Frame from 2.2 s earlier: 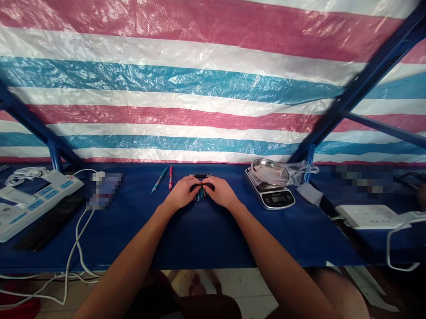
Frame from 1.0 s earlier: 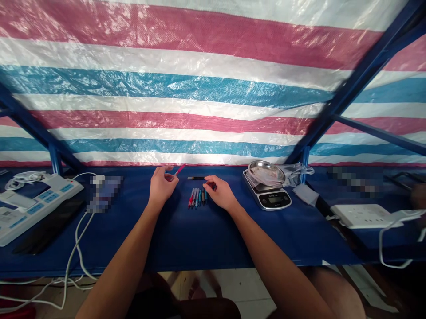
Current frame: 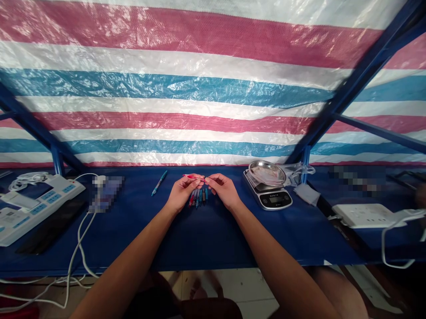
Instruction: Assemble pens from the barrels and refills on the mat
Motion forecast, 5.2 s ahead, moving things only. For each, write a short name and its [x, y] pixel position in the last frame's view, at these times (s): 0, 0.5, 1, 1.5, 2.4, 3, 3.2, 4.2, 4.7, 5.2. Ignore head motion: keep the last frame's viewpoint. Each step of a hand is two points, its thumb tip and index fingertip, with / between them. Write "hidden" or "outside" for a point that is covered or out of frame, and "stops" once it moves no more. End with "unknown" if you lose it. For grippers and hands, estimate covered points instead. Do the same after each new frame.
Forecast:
red pen barrel: [196, 177] [194, 177] [193, 177] [180, 175] [185, 183] [189, 198] stops
teal pen barrel: [158, 184] [158, 184] [158, 184] [158, 184] [158, 184] [158, 184] [158, 184] [165, 175] [169, 171] [196, 182]
red pen top: [207, 180] [208, 180] [206, 181] [219, 181] [217, 181] hidden hidden [209, 194] stops
teal pen top: [164, 175] [164, 175] [164, 175] [164, 175] [164, 175] [164, 175] [164, 175] [172, 169] [175, 166] [207, 183]
left hand: [200, 181]/[201, 179] [197, 179]/[198, 176] [198, 180]/[198, 180] [189, 175]/[185, 174] [189, 182]/[189, 183] [184, 185]/[192, 181] [185, 186]/[191, 181] [168, 181]/[166, 167] [170, 175]/[171, 166] [201, 185]/[198, 175]
right hand: [207, 179]/[208, 181] [204, 185]/[207, 177] [207, 179]/[206, 180] [209, 181]/[211, 179] [209, 182]/[209, 181] [203, 182]/[199, 182] [203, 182]/[198, 182] [212, 192]/[211, 190] [212, 182]/[211, 181] [210, 181]/[211, 183]

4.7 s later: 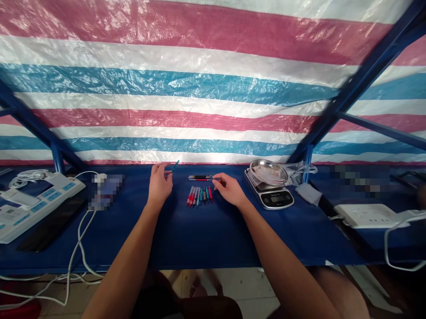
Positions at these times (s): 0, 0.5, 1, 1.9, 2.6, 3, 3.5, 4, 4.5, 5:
teal pen barrel: [169, 169] [197, 180] [194, 176] [191, 173] [193, 175] [183, 174] [185, 173] [185, 174] [184, 175] [185, 186]
teal pen top: [176, 164] [208, 181] [208, 179] [208, 179] [206, 179] [221, 180] stops
left hand: [170, 174]/[172, 164] [201, 184]/[199, 174] [198, 177]/[197, 178] [196, 176]/[195, 169] [199, 177]/[197, 174] [190, 171]/[186, 174] [190, 172]/[183, 173] [189, 172]/[186, 172] [185, 172]/[185, 174] [185, 186]/[186, 182]

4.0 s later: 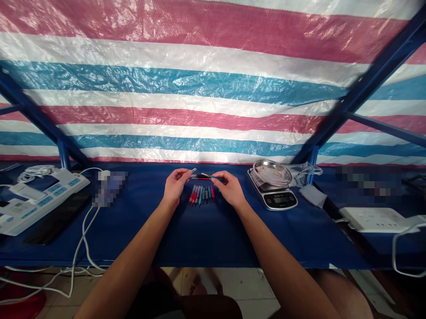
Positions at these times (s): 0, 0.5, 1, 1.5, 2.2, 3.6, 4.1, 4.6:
teal pen barrel: [188, 173] [187, 174] [188, 185] [190, 195] stops
teal pen top: [223, 181] [223, 181] [222, 181] [218, 181] hidden [217, 192] stops
left hand: [192, 170]/[188, 171] [188, 170]/[187, 172] [188, 184]/[189, 181] [192, 183]/[191, 183] [195, 184]/[197, 181] [194, 180]/[193, 173] [199, 182]/[199, 179] [198, 182]/[198, 179]
right hand: [213, 179]/[213, 177] [212, 179]/[213, 178] [212, 178]/[212, 178] [211, 180]/[209, 178] [205, 182]/[201, 181] [218, 180]/[216, 182] [211, 180]/[208, 184] [208, 180]/[207, 181]

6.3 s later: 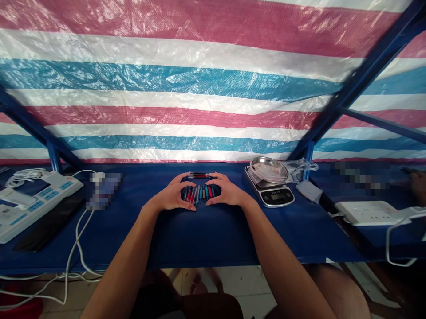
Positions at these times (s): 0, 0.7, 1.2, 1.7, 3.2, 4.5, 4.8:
red pen barrel: [188, 195] [188, 195] [189, 194] [188, 213] hidden [180, 180] [181, 180]
red pen top: [210, 191] [211, 180] [212, 178] stops
left hand: [194, 211]/[196, 186] [197, 212]/[195, 190] [204, 207]/[191, 199] [196, 215]/[192, 200] [180, 173]/[181, 173] [191, 182]/[189, 183] [191, 182]/[189, 183]
right hand: [208, 206]/[205, 186] [206, 192]/[208, 172] [206, 188]/[210, 169] [206, 187]/[211, 169] [211, 177]/[212, 176] [211, 179]/[211, 180] [211, 180]/[211, 179]

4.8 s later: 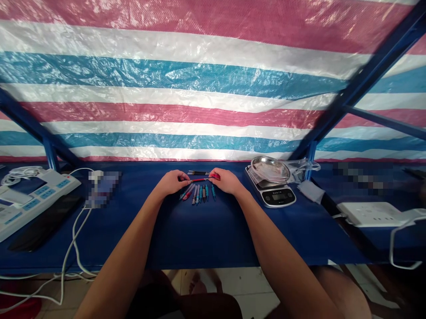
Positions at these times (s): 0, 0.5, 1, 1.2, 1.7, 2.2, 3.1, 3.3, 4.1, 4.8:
red pen barrel: [181, 179] [182, 177] [185, 188] [188, 192] [192, 203] [195, 205] [197, 208] [197, 209] [198, 209] [202, 207]
red ink refill: [200, 180] [200, 175] [209, 169] [207, 174] [206, 186] [205, 185] [208, 185] [208, 187] hidden hidden
red pen top: [216, 175] [222, 174] [235, 167] [234, 168] [228, 173] [223, 175] [218, 173] [214, 177] [208, 189] [208, 183]
left hand: [191, 181]/[189, 182] [192, 176]/[191, 176] [189, 171]/[204, 177] [197, 180]/[205, 185] [201, 188]/[207, 197] [201, 193]/[207, 196] [205, 196]/[208, 199] [206, 196]/[207, 200] [207, 196]/[214, 201] [207, 194]/[217, 197]
right hand: [211, 179]/[211, 179] [211, 174]/[209, 175] [224, 165]/[224, 167] [222, 168]/[222, 170] [216, 174]/[215, 175] [223, 168]/[216, 173] [222, 167]/[218, 170] [219, 170]/[215, 172] [209, 185]/[207, 186] [213, 181]/[207, 171]

